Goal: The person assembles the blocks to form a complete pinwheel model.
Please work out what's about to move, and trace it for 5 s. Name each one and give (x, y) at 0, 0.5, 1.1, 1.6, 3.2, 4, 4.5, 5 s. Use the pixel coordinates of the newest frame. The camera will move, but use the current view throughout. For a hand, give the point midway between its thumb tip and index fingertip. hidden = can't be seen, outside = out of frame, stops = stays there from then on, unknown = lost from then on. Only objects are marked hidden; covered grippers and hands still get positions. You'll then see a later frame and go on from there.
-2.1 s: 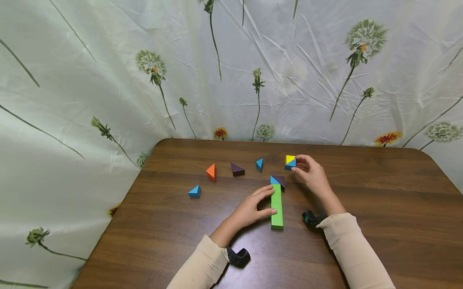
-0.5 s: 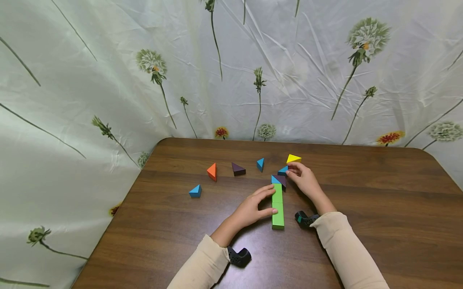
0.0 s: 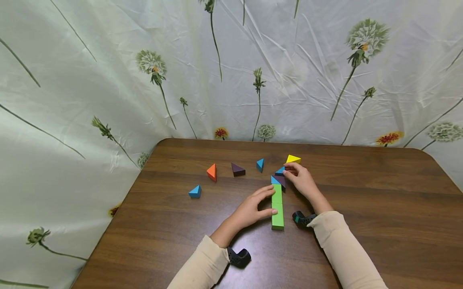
yellow triangular block: (292, 159) (292, 159) (292, 159) (292, 159) (291, 159) (290, 160) (284, 160) (279, 162)
right hand: (282, 168) (281, 169) (279, 170) (279, 169) (291, 158) (288, 159) (282, 159) (278, 161)

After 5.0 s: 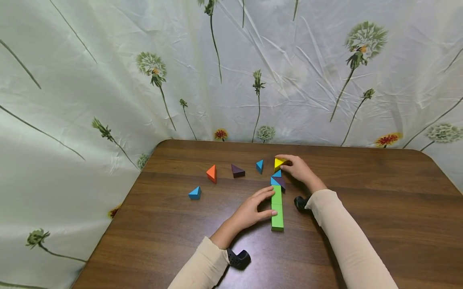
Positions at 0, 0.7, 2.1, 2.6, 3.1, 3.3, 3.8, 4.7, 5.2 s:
right hand: (277, 162) (279, 160) (274, 165) (274, 166) (274, 166) (274, 166) (274, 166) (282, 166) (280, 184)

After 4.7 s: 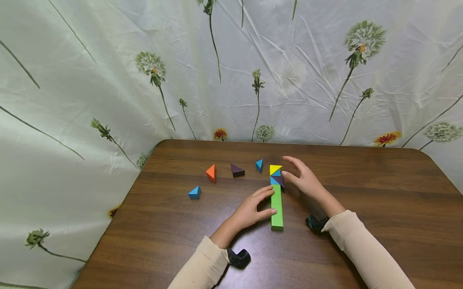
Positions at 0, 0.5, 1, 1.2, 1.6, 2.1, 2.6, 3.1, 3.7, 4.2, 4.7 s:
left hand: (274, 202) (274, 202) (274, 202) (274, 202) (272, 196) (261, 182) (257, 173) (258, 166) (262, 165) (263, 165) (266, 170)
right hand: (281, 165) (280, 184) (277, 197) stops

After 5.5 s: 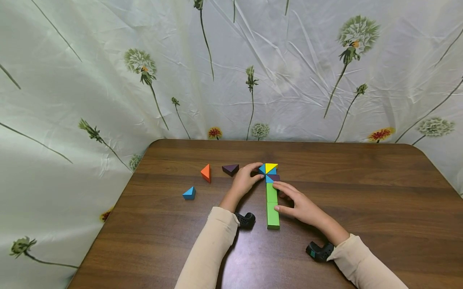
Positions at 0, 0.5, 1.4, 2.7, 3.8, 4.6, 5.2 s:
dark purple triangular block: (230, 169) (230, 169) (231, 170) (243, 167) (254, 172) (257, 171) (258, 171)
left hand: (262, 170) (258, 169) (233, 165) (241, 169) (250, 172) (254, 171) (254, 170)

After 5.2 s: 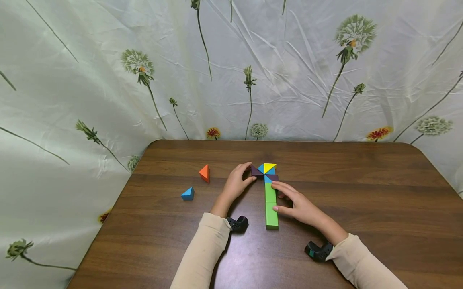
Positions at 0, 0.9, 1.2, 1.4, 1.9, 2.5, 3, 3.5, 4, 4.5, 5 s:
small blue triangular block: (188, 193) (188, 193) (188, 193) (188, 193) (188, 193) (188, 193) (188, 193) (195, 188) (214, 178) (235, 174) (246, 178)
left hand: (252, 170) (246, 167) (236, 165) (229, 167) (208, 174) (191, 184) (189, 195) (195, 189) (213, 180) (231, 175) (242, 180)

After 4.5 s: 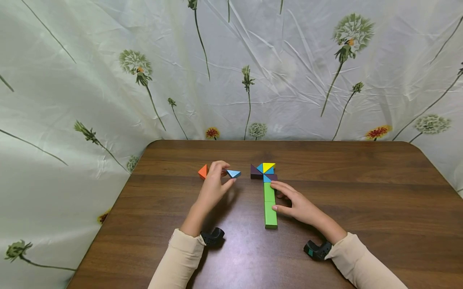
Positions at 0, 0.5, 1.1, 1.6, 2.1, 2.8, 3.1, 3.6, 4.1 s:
small blue triangular block: (234, 173) (244, 177) (252, 180) (254, 179) stops
left hand: (230, 175) (240, 179) (249, 181) (251, 181) (252, 181) (252, 179) (244, 174) (218, 167) (203, 172)

